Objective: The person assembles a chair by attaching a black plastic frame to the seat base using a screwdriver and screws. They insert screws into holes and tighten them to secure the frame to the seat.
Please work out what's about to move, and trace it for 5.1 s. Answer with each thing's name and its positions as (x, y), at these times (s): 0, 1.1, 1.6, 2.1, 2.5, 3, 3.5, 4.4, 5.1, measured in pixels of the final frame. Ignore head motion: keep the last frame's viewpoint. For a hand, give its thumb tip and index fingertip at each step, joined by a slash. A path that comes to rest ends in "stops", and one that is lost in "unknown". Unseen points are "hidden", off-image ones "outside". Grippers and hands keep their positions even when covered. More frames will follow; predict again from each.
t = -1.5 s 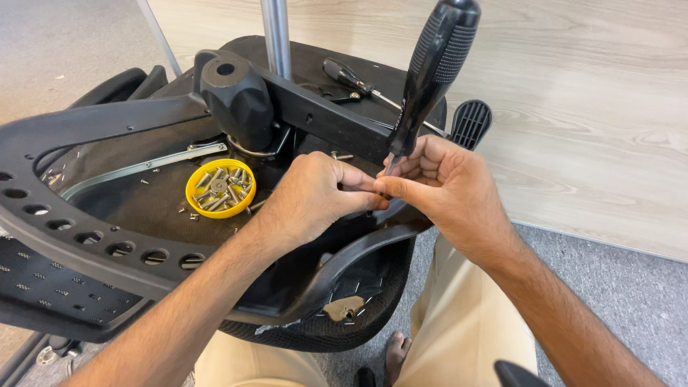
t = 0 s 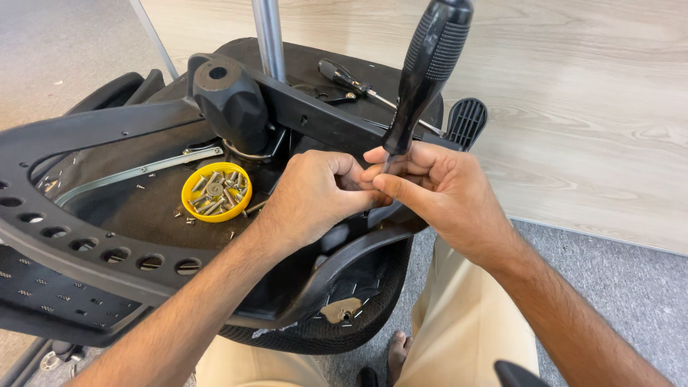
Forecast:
large black-handled screwdriver: (412, 105) (414, 114) (416, 114) (414, 107) (418, 111) (415, 109) (419, 103) (450, 104) (451, 100)
left hand: (386, 201)/(368, 194) (361, 234)/(357, 220) (360, 232)/(358, 219) (361, 232)/(358, 220) (360, 232)/(358, 220) (360, 232)/(358, 220) (362, 231)/(359, 218) (370, 222)/(363, 210) (364, 218)/(357, 211)
right hand: (382, 178)/(370, 159) (382, 184)/(373, 162) (378, 184)/(373, 165) (383, 180)/(373, 155) (382, 183)/(375, 160) (378, 181)/(374, 160) (386, 176)/(376, 149) (397, 166)/(392, 126) (397, 164)/(396, 126)

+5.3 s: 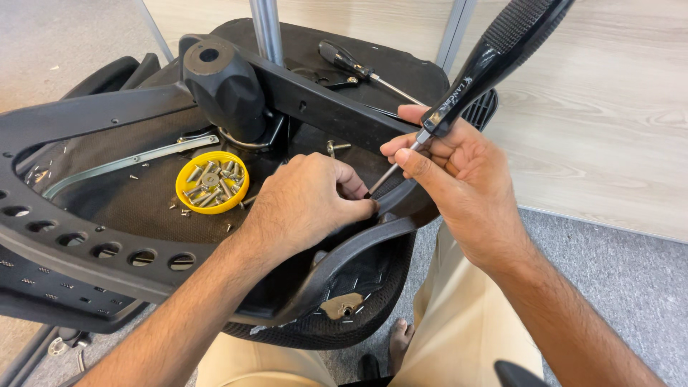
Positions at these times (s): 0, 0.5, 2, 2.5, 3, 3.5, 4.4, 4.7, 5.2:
large black-handled screwdriver: (464, 88) (474, 96) (569, 65) (519, 87) (507, 83) (503, 79) (509, 71) (505, 76) (504, 70)
small black screw: (368, 197) (362, 189) (424, 167) (409, 173) (410, 174) hidden hidden hidden hidden
left hand: (368, 212)/(357, 205) (322, 189)/(307, 187) (416, 181)/(399, 186) (403, 189)/(400, 174) (406, 189)/(405, 176) (437, 136)/(442, 107) (452, 136)/(453, 132) (445, 140)/(450, 128) (447, 139)/(448, 126)
right hand: (403, 154)/(403, 113) (404, 154)/(401, 118) (506, 97)/(509, 74) (466, 115)/(473, 101) (460, 113)/(463, 102) (452, 116)/(455, 107) (476, 97)/(478, 88) (479, 107)/(473, 75) (469, 108)/(475, 86)

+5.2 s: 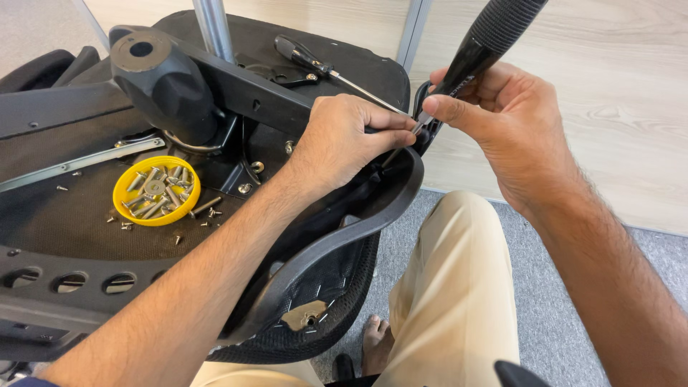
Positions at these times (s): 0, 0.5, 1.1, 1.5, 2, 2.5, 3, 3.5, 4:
large black-handled screwdriver: (463, 69) (467, 69) (467, 69) (459, 69) (471, 77) (468, 75) (484, 80) (478, 76) (479, 73)
left hand: (412, 138)/(412, 125) (413, 145)/(410, 130) (411, 147)/(407, 135) (408, 148)/(407, 133) (404, 151)/(406, 137) (405, 153)/(403, 137) (407, 157)/(398, 144) (406, 150)/(406, 137) (403, 149)/(410, 134)
right hand: (431, 107)/(436, 85) (437, 98)/(445, 75) (430, 109)/(433, 88) (443, 112)/(435, 72) (436, 110)/(441, 84) (437, 110)/(444, 91) (443, 105)/(444, 91) (452, 115)/(444, 65) (454, 118)/(455, 66)

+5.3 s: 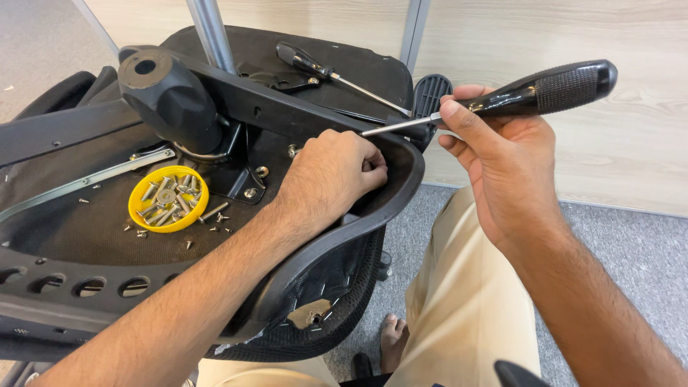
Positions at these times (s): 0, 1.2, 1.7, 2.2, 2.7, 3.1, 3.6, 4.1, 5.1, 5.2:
large black-handled screwdriver: (500, 102) (500, 89) (511, 95) (442, 170) (507, 113) (356, 75) outside (214, 254) (335, 254) (340, 251)
black plastic frame with holes: (107, 289) (107, 289) (162, 287) (157, 291) (101, 273) outside outside outside outside outside
left hand: (383, 174)/(377, 171) (109, 177)/(93, 179) outside outside outside outside outside outside (42, 360)/(35, 338) (14, 332)/(20, 323)
right hand: (454, 106)/(459, 92) (483, 70)/(464, 70) (464, 99)/(472, 101) (415, 164)/(418, 161) (470, 123)/(483, 74) (309, 52)/(301, 10) outside (159, 281)/(162, 226) (305, 276)/(308, 235) (309, 272)/(314, 232)

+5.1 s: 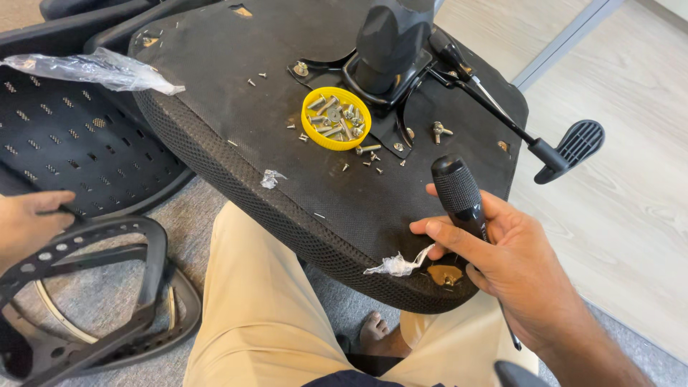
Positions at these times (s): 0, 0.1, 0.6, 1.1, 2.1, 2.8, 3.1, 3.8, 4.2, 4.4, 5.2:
large black-handled screwdriver: (471, 220) (473, 220) (494, 228) (519, 216) (412, 144) (422, 138) (411, 147) (392, 157) (384, 163) (383, 163) (413, 157)
black chair seat base: (349, 97) (349, 97) (351, 93) (361, 110) (352, 107) stops
bunch of small silver screws: (372, 161) (372, 161) (372, 161) (372, 161) hidden (393, 171) (382, 166) (366, 178) (360, 182) (357, 183) (352, 183)
left hand: (75, 216)/(69, 193) (76, 175)/(75, 170) (179, 48)/(170, 14) (198, 109)/(176, 76) (334, 160)/(333, 88) (310, 179)/(305, 103) (295, 174)/(285, 105) (286, 170)/(287, 155) (308, 187)/(313, 168) (329, 192)/(337, 173) (345, 177)/(346, 167)
right hand: (440, 228)/(436, 197) (441, 227)/(441, 196) (457, 227)/(467, 202) (486, 213)/(500, 191) (398, 162)/(400, 162) (401, 151)/(399, 146) (392, 165)/(387, 161) (371, 171)/(364, 167) (365, 179)/(359, 171) (366, 180)/(359, 171) (390, 177)/(386, 167)

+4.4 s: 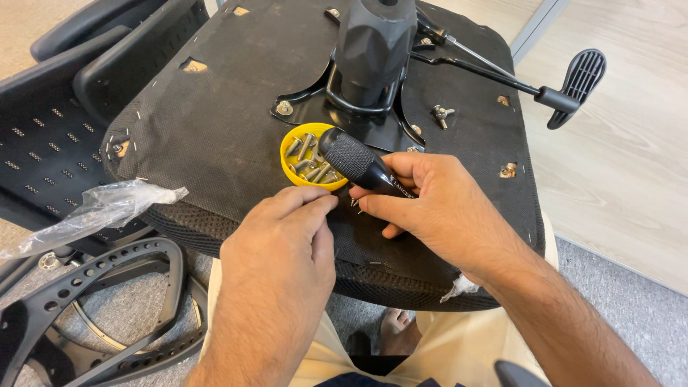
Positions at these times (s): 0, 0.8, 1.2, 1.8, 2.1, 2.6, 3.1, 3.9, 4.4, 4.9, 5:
large black-handled screwdriver: (381, 181) (413, 168) (438, 162) (417, 168) (413, 168) (442, 146) (525, 160) (533, 167) (540, 174) (626, 129) (640, 118)
left hand: (325, 225)/(331, 202) (339, 208)/(340, 196) (360, 196)/(354, 160) (374, 196)/(363, 171) (376, 201)/(365, 170) (341, 148)/(319, 112) (202, 67)/(173, 80) (210, 66)/(181, 88) (213, 66)/(186, 86) (245, 40)/(230, 12) (306, 50)/(305, 41)
right hand: (364, 204)/(356, 191) (390, 194)/(384, 181) (418, 184)/(414, 175) (392, 183)/(396, 177) (394, 182)/(400, 156) (428, 171)/(428, 148) (501, 162)/(514, 143) (507, 165)/(509, 152) (512, 171)/(516, 161) (597, 124)/(605, 111) (635, 41)/(625, 33)

